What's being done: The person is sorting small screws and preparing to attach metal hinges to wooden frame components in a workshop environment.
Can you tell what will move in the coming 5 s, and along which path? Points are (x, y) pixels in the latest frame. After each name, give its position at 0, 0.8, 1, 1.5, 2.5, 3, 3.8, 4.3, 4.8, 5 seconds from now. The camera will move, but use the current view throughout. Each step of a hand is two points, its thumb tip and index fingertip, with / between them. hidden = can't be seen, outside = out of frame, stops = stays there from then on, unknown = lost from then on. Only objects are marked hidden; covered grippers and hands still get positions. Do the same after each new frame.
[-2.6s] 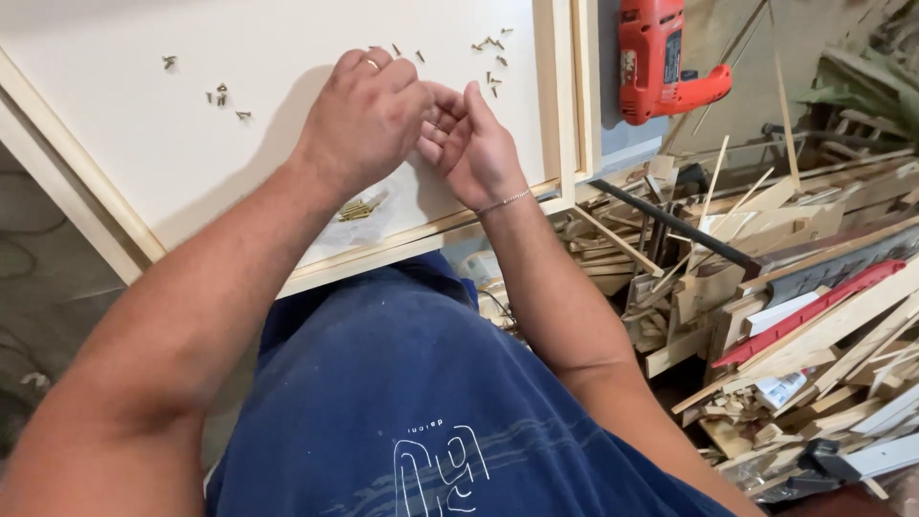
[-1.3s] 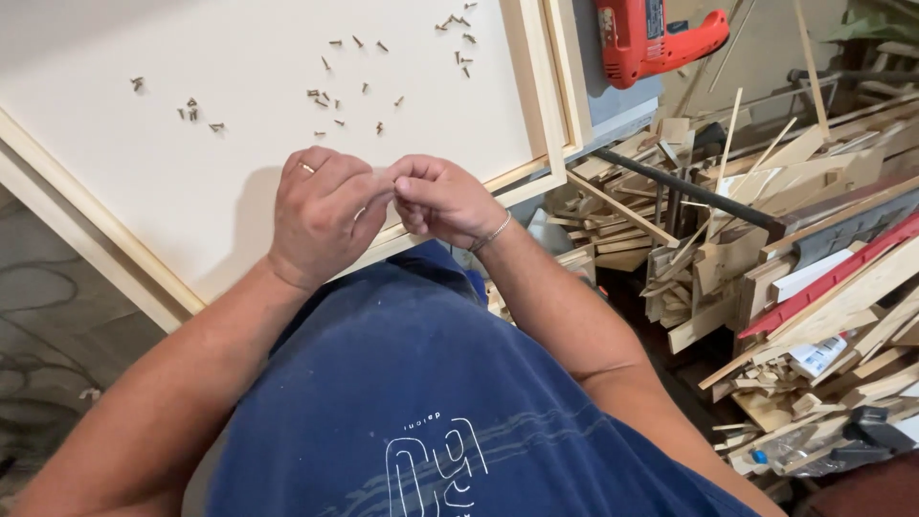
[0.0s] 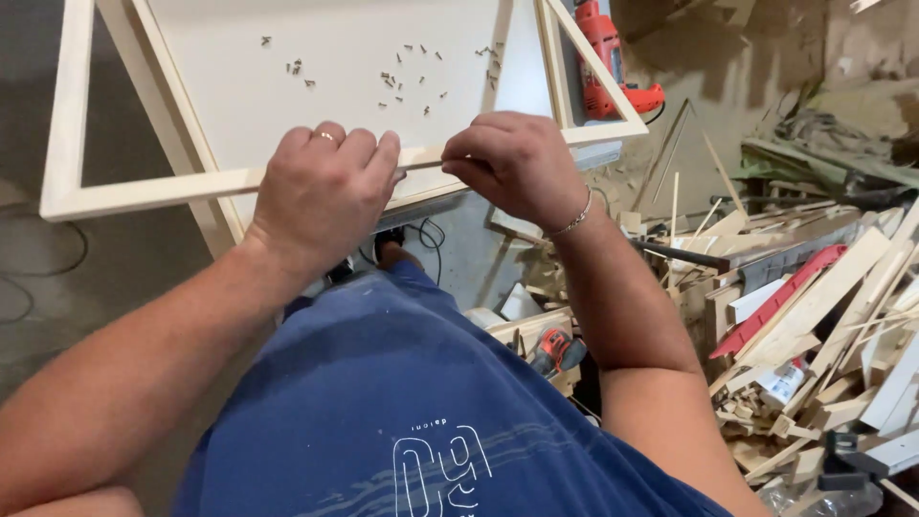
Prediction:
light wooden frame: (323, 79) (352, 41) (357, 36) (381, 25) (337, 112) stops
handful of small screws: hidden hidden hidden hidden hidden hidden hidden (422, 168) (454, 153) (462, 139)
left hand: (392, 156)/(385, 149) (403, 80)/(371, 78) (392, 62)/(368, 74) (409, 57)/(379, 51) (373, 229)/(369, 222) (396, 213)/(389, 190) (379, 173)/(377, 171) (394, 164)/(392, 161) (364, 119)/(366, 121) (353, 111)/(356, 111)
right hand: (447, 158)/(445, 154) (465, 60)/(472, 70) (469, 49)/(478, 55) (483, 34)/(492, 43) (431, 142)/(430, 143) (413, 170)/(408, 175) (453, 142)/(385, 157) (493, 129)/(404, 127) (501, 117)/(438, 124) (510, 105)/(449, 111)

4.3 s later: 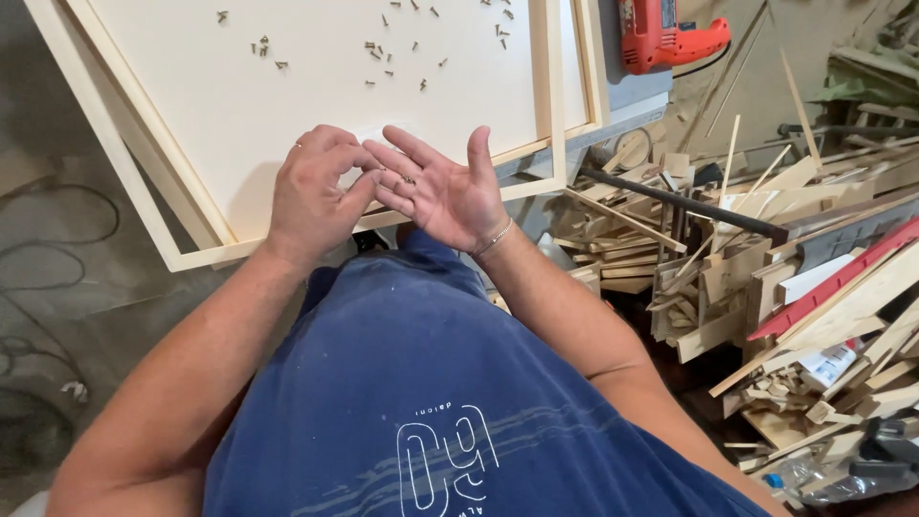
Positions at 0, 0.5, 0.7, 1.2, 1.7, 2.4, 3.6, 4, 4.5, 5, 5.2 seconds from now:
handful of small screws: (408, 180) (452, 144) (460, 126) (470, 100) (469, 92) (472, 87) (459, 83) (462, 80) (458, 79) stops
left hand: (376, 173)/(373, 172) (346, 104)/(348, 107) (334, 92)/(338, 92) (285, 73)/(285, 70) (334, 90)/(331, 75) (358, 86)/(357, 86) (447, 80)/(437, 81) (446, 49)/(444, 69) (444, 75)/(451, 76) (436, 91)/(447, 80) (423, 77)/(437, 70)
right hand: (492, 126)/(384, 129) (507, 97)/(433, 106) (518, 81)/(445, 90) (517, 48)/(457, 70) (501, 40)/(450, 67) (524, 34)/(454, 54) (536, 27)/(436, 38) (538, 22)/(436, 33) (534, 25)/(436, 34) (535, 19)/(431, 36) (532, 17)/(430, 37)

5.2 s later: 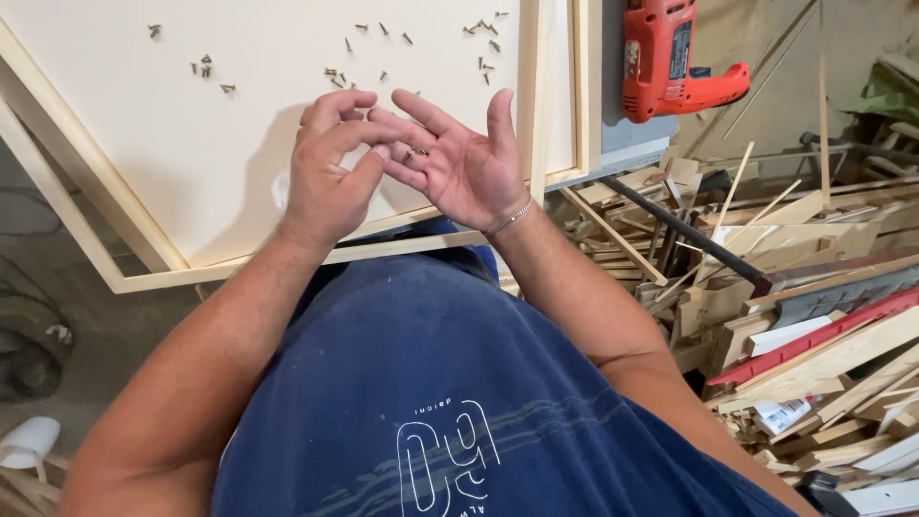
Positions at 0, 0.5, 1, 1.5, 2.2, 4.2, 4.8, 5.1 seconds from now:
left hand: (379, 147)/(395, 140) (265, 115)/(271, 107) (251, 80)/(251, 78) (297, 52)/(295, 62) (337, 39)/(321, 33) outside (303, 43)/(306, 54) (238, 17)/(238, 18)
right hand: (509, 91)/(393, 96) (440, 111)/(407, 138) (452, 100)/(447, 113) (393, 88)/(422, 115) (411, 92)/(419, 111) (369, 24)/(382, 29) (349, 75)/(351, 64) (332, 66)/(331, 66)

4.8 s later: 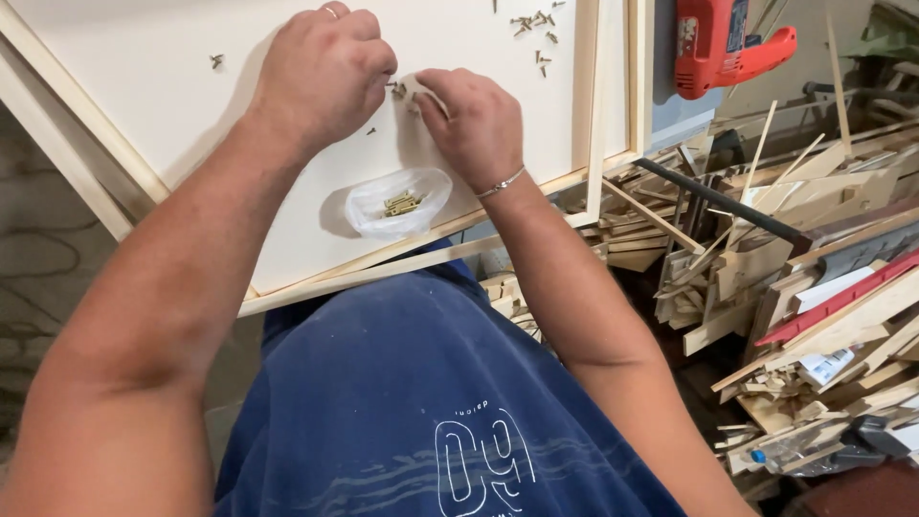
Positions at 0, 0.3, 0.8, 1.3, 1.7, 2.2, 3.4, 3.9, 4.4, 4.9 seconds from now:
handful of small screws: hidden hidden hidden (456, 86) hidden hidden (363, 179) (369, 178) (369, 174) (377, 179)
left hand: (372, 66)/(374, 76) (317, 50)/(318, 51) (193, 75)/(199, 79) (148, 83)/(159, 94) (236, 102)/(249, 105) (238, 107)/(238, 114) (294, 148)/(287, 145) (298, 119)/(279, 132) (303, 128)/(294, 130) (211, 72)/(208, 83)
right hand: (421, 93)/(423, 81) (404, 86)/(404, 86) (399, 89)/(404, 99) (459, 80)/(450, 80) (342, 138)/(337, 140) (314, 152)/(313, 165) (364, 126)/(330, 157) (365, 132)/(341, 162) (374, 131)/(343, 154) (377, 136)/(347, 163)

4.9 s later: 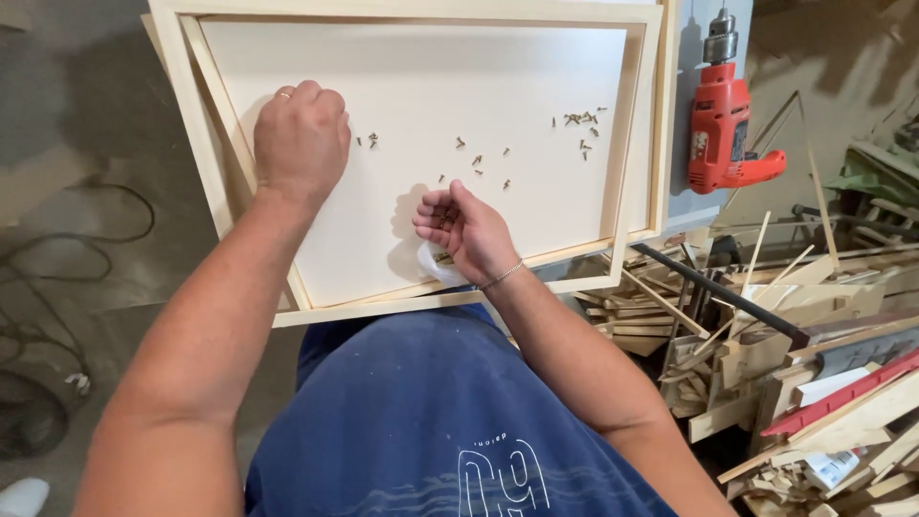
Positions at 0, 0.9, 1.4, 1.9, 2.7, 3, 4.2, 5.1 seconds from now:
light wooden frame: (424, 151) (424, 151) (424, 151) (424, 151) (424, 151) (424, 151) (414, 161) (427, 271)
left hand: (333, 117)/(330, 125) (317, 118)/(312, 124) (334, 136)/(336, 147) (320, 138)/(314, 135) (403, 226)/(409, 238) (458, 284)/(462, 295) (468, 316)/(460, 300) (536, 389)/(513, 382)
right hand: (456, 181)/(426, 200) (459, 184)/(429, 203) (457, 183)/(427, 200) (457, 185)/(432, 213) (457, 257)/(442, 243) (469, 297)/(470, 278) (579, 449)/(588, 442) (658, 369)/(659, 376)

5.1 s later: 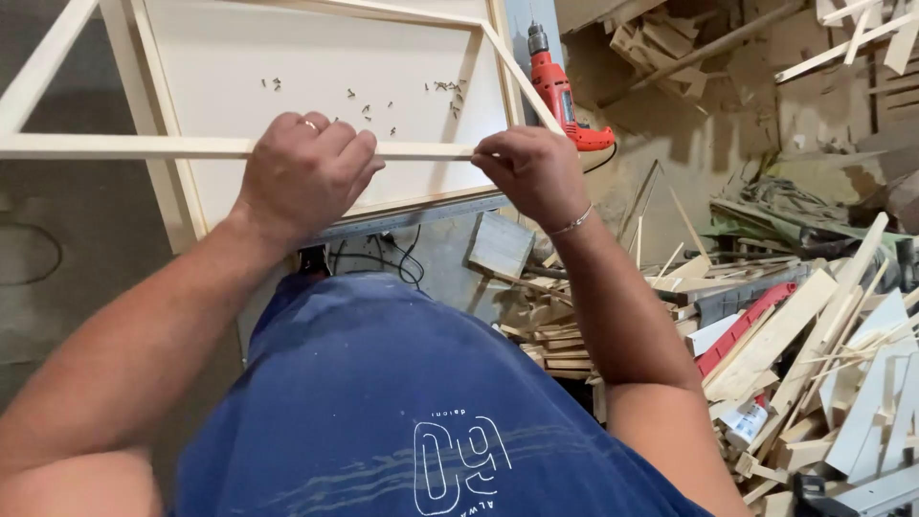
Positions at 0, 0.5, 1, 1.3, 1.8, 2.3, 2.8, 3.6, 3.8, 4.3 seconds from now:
light wooden frame: (287, 79) (333, 79) (338, 76) (268, 113) (294, 118) (303, 108) stops
small brass hinge: hidden hidden hidden hidden hidden hidden (313, 140) (402, 224) (414, 210) hidden
left hand: (374, 153)/(356, 151) (367, 88)/(332, 92) (364, 96)/(331, 95) (356, 220)/(341, 208) (358, 200)/(350, 181) (339, 175)/(337, 178) (312, 156)/(305, 152) (392, 223)/(393, 232) (414, 215)/(413, 217) (424, 234)/(425, 227)
right hand: (480, 154)/(478, 151) (490, 92)/(490, 99) (491, 97)/(489, 105) (459, 183)/(457, 176) (432, 238)/(428, 235) (423, 245)/(420, 244) (440, 235)/(437, 232) (409, 203)/(406, 200) (414, 172)/(410, 170) (416, 177)/(414, 174)

